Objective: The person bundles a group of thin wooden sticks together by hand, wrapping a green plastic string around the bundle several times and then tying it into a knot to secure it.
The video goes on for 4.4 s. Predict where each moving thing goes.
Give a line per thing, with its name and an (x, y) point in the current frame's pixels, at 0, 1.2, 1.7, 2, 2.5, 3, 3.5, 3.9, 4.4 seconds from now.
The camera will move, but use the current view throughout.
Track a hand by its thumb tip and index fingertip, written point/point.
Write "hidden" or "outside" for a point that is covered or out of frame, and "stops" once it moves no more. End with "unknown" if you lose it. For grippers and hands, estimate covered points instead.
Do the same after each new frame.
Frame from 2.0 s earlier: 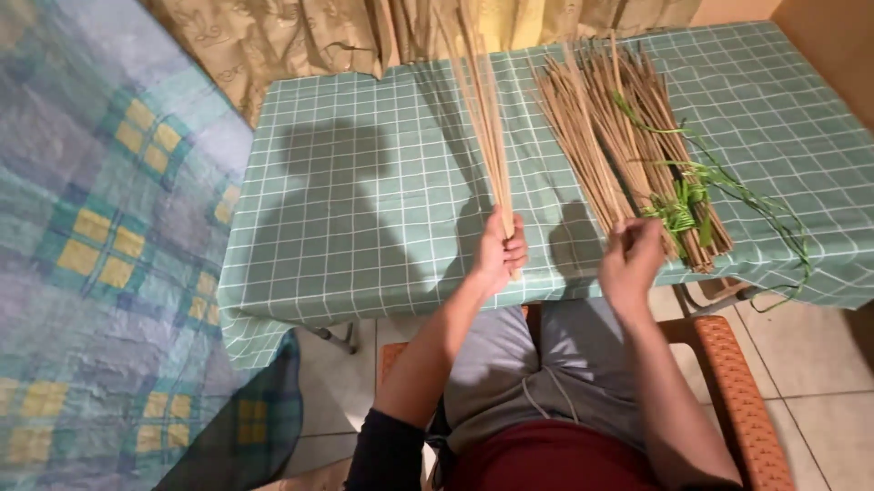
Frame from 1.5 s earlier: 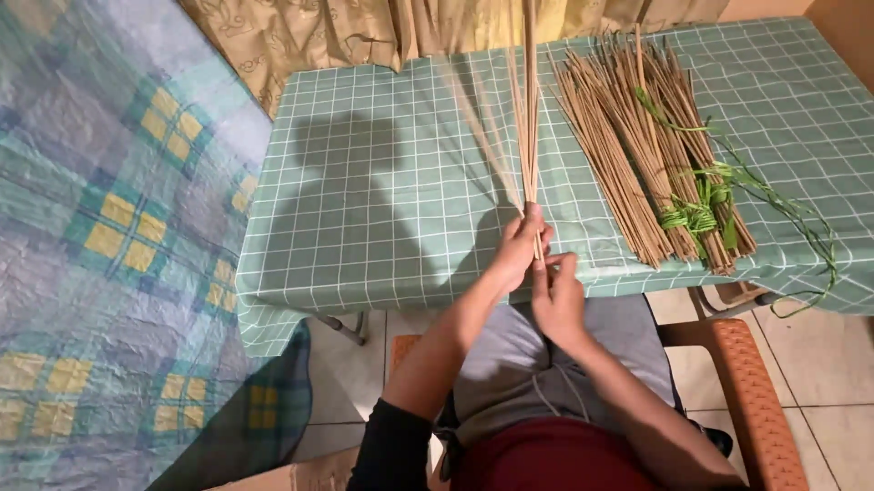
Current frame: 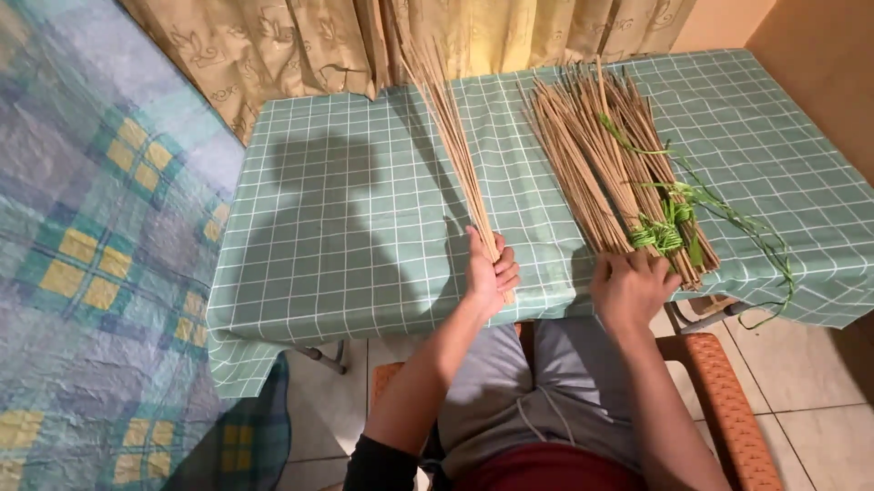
bundle of thin wooden sticks: (462, 161) (463, 165) (449, 173) (455, 181) (428, 178) (487, 168) (539, 158) (528, 152) (497, 137)
left hand: (467, 227)/(499, 249) (476, 225)/(504, 247) (508, 227)/(508, 236) (505, 228)/(512, 242) (484, 219)/(490, 250) (492, 232)/(521, 264) (528, 250)/(549, 282) (516, 242)/(543, 268) (488, 222)/(513, 250)
right hand: (613, 259)/(611, 262) (592, 256)/(590, 261) (526, 281)/(525, 292) (533, 278)/(530, 288) (550, 281)/(538, 270) (537, 262)/(542, 248) (539, 164)/(516, 191) (527, 150)/(506, 176) (566, 246)/(566, 231)

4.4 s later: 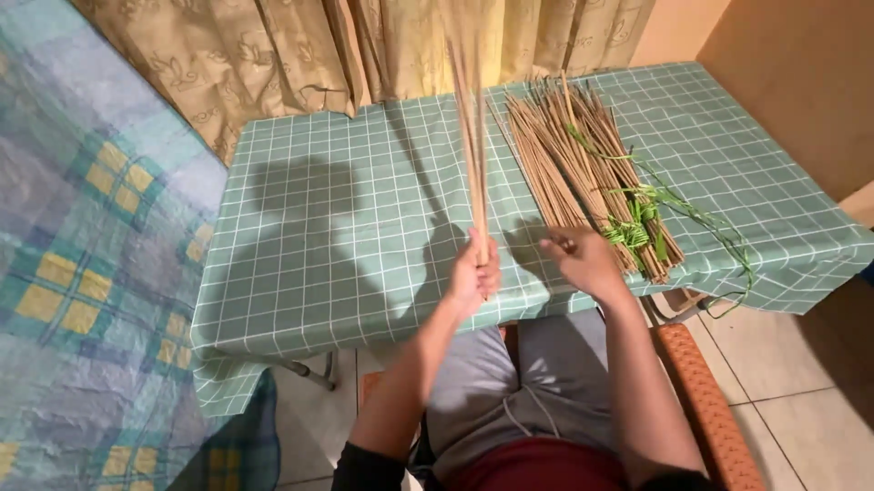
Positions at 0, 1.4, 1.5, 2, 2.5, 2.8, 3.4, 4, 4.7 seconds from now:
bundle of thin wooden sticks: (474, 147) (471, 168) (468, 169) (456, 174) (467, 176) (464, 176) (443, 168) (438, 170) (449, 172)
left hand: (470, 228)/(495, 254) (496, 236)/(498, 256) (494, 237)/(495, 258) (492, 236)/(491, 248) (470, 230)/(493, 250) (469, 231)/(490, 235) (481, 227)/(485, 251) (445, 230)/(481, 243) (445, 229)/(484, 236)
right hand: (545, 248)/(544, 234) (488, 286)/(493, 281) (490, 287)/(497, 287) (488, 276)/(499, 264) (538, 256)/(529, 255) (502, 286)/(500, 285) (483, 292)/(488, 290) (477, 305)/(497, 318) (482, 315)/(491, 307)

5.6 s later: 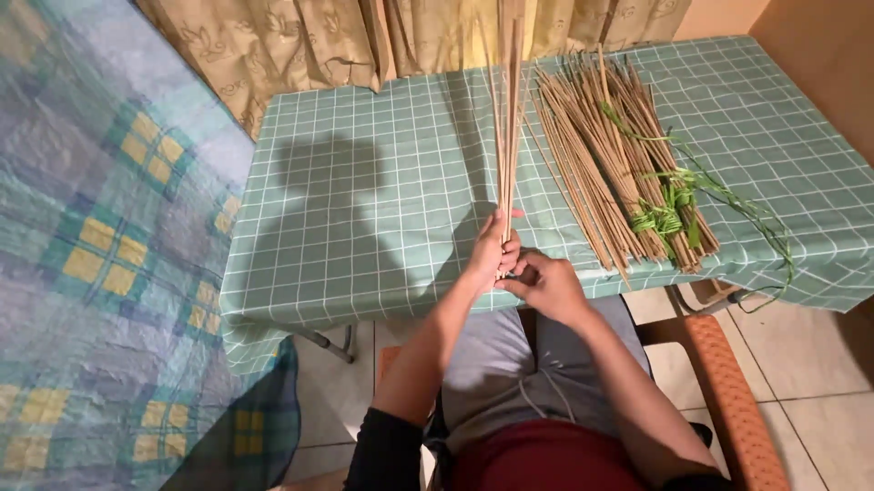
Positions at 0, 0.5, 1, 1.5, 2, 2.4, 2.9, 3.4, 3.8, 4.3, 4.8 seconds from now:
bundle of thin wooden sticks: (507, 142) (489, 134) (494, 138) (491, 141) (481, 144) (466, 143) (482, 139) (485, 135) (483, 137) stops
left hand: (498, 207)/(520, 213) (492, 207)/(509, 216) (495, 208)/(509, 218) (491, 207)/(510, 220) (518, 217)/(513, 227) (499, 206)/(502, 227) (480, 205)/(509, 226) (475, 204)/(509, 225) (474, 204)/(508, 224) (509, 212)/(512, 229) (529, 205)/(519, 206)
right hand: (501, 286)/(518, 274) (595, 241)/(604, 237) (620, 234)/(623, 236) (591, 241)/(586, 242) (514, 274)/(519, 270) (507, 283)/(509, 272) (592, 246)/(601, 245) (600, 240)/(603, 240) (605, 237)/(596, 229) (517, 261)/(520, 236) (527, 253)/(540, 247)

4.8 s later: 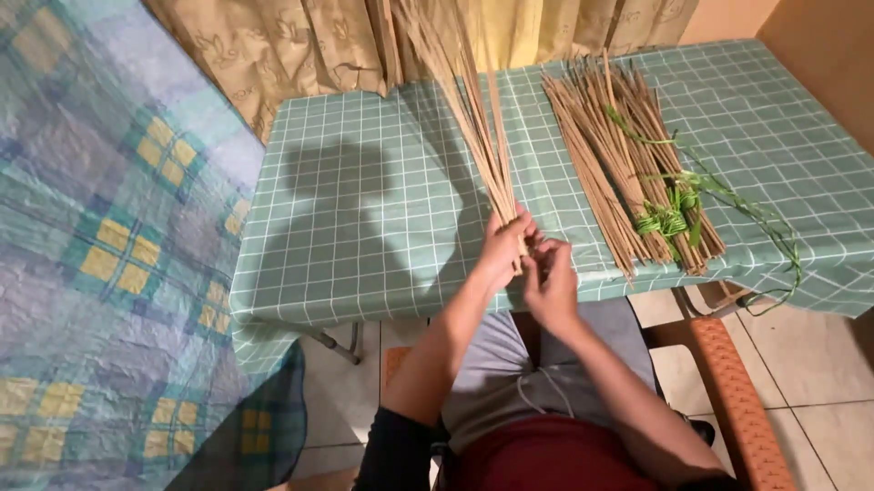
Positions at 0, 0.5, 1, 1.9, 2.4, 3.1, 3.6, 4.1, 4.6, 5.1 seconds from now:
bundle of thin wooden sticks: (485, 145) (503, 151) (550, 139) (558, 136) (497, 140) (474, 143) (493, 148) (481, 157) (471, 159) (488, 152)
left hand: (532, 206)/(522, 207) (566, 191)/(561, 231) (564, 263)/(559, 280) (530, 227)/(550, 268) (483, 192)/(506, 243) (479, 206)/(493, 249) (525, 213)/(521, 229) (516, 220)/(515, 242) (471, 211)/(505, 229) (483, 209)/(516, 230)
right hand: (530, 254)/(543, 248) (613, 244)/(593, 228) (535, 183)/(561, 164) (560, 136)/(538, 152) (620, 249)/(634, 248) (637, 223)/(633, 226) (518, 266)/(519, 266) (508, 271)/(514, 274) (511, 312)/(520, 286) (505, 287)/(528, 284)

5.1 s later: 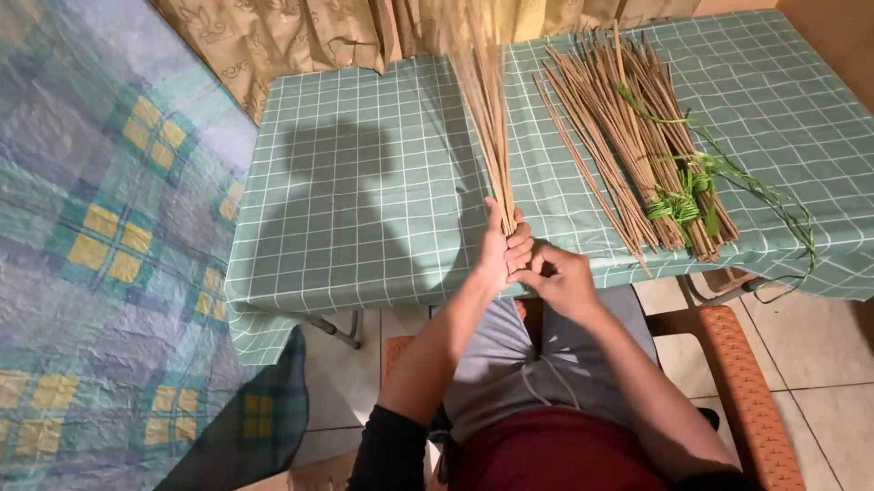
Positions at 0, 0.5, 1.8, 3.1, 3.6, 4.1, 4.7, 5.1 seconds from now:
bundle of thin wooden sticks: (493, 136) (494, 137) (485, 134) (489, 134) (482, 136) (481, 140) (515, 126) (504, 128)
left hand: (487, 197)/(521, 218) (486, 197)/(518, 217) (508, 198)/(519, 219) (477, 199)/(512, 225) (478, 198)/(513, 224) (484, 195)/(513, 223) (544, 211)/(528, 232) (541, 218)/(531, 232)
right hand: (509, 278)/(533, 275) (554, 243)/(561, 247) (546, 248)/(545, 238) (593, 235)/(615, 234) (635, 234)/(639, 235) (638, 217)/(633, 215) (526, 268)/(527, 269) (522, 274)/(529, 271)

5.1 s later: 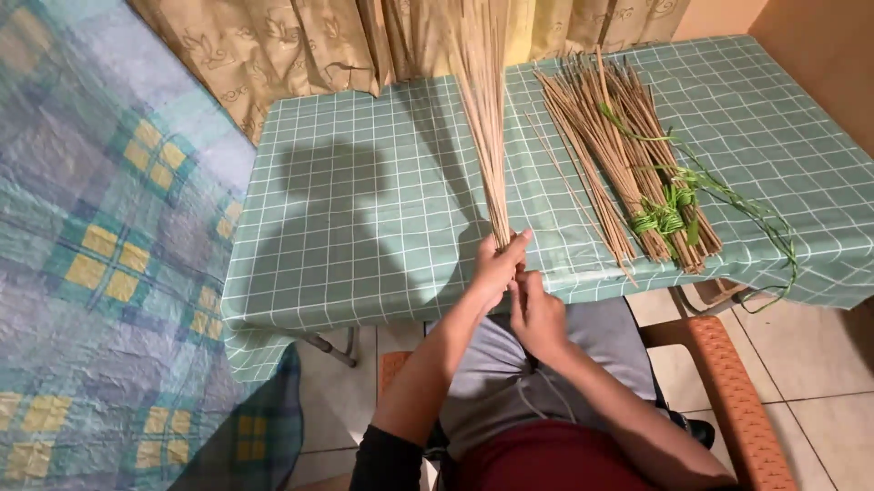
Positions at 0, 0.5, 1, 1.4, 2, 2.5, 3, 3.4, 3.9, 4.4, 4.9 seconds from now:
bundle of thin wooden sticks: (490, 147) (451, 155) (465, 148) (459, 150) (461, 153) (456, 151) (479, 157) (471, 167) (480, 156) stops
left hand: (528, 232)/(519, 247) (501, 218)/(495, 239) (509, 221)/(498, 244) (512, 222)/(497, 245) (507, 221)/(497, 247) (509, 222)/(503, 247) (518, 222)/(511, 242) (502, 215)/(500, 243) (511, 220)/(506, 245) stops
right hand: (512, 287)/(519, 284) (505, 304)/(519, 287) (546, 260)/(559, 264) (613, 252)/(624, 248) (623, 233)/(629, 228) (523, 269)/(517, 271) (503, 288)/(515, 280) (508, 311)/(509, 254) (509, 291)/(511, 254) (611, 253)/(621, 251) (630, 241)/(632, 244)

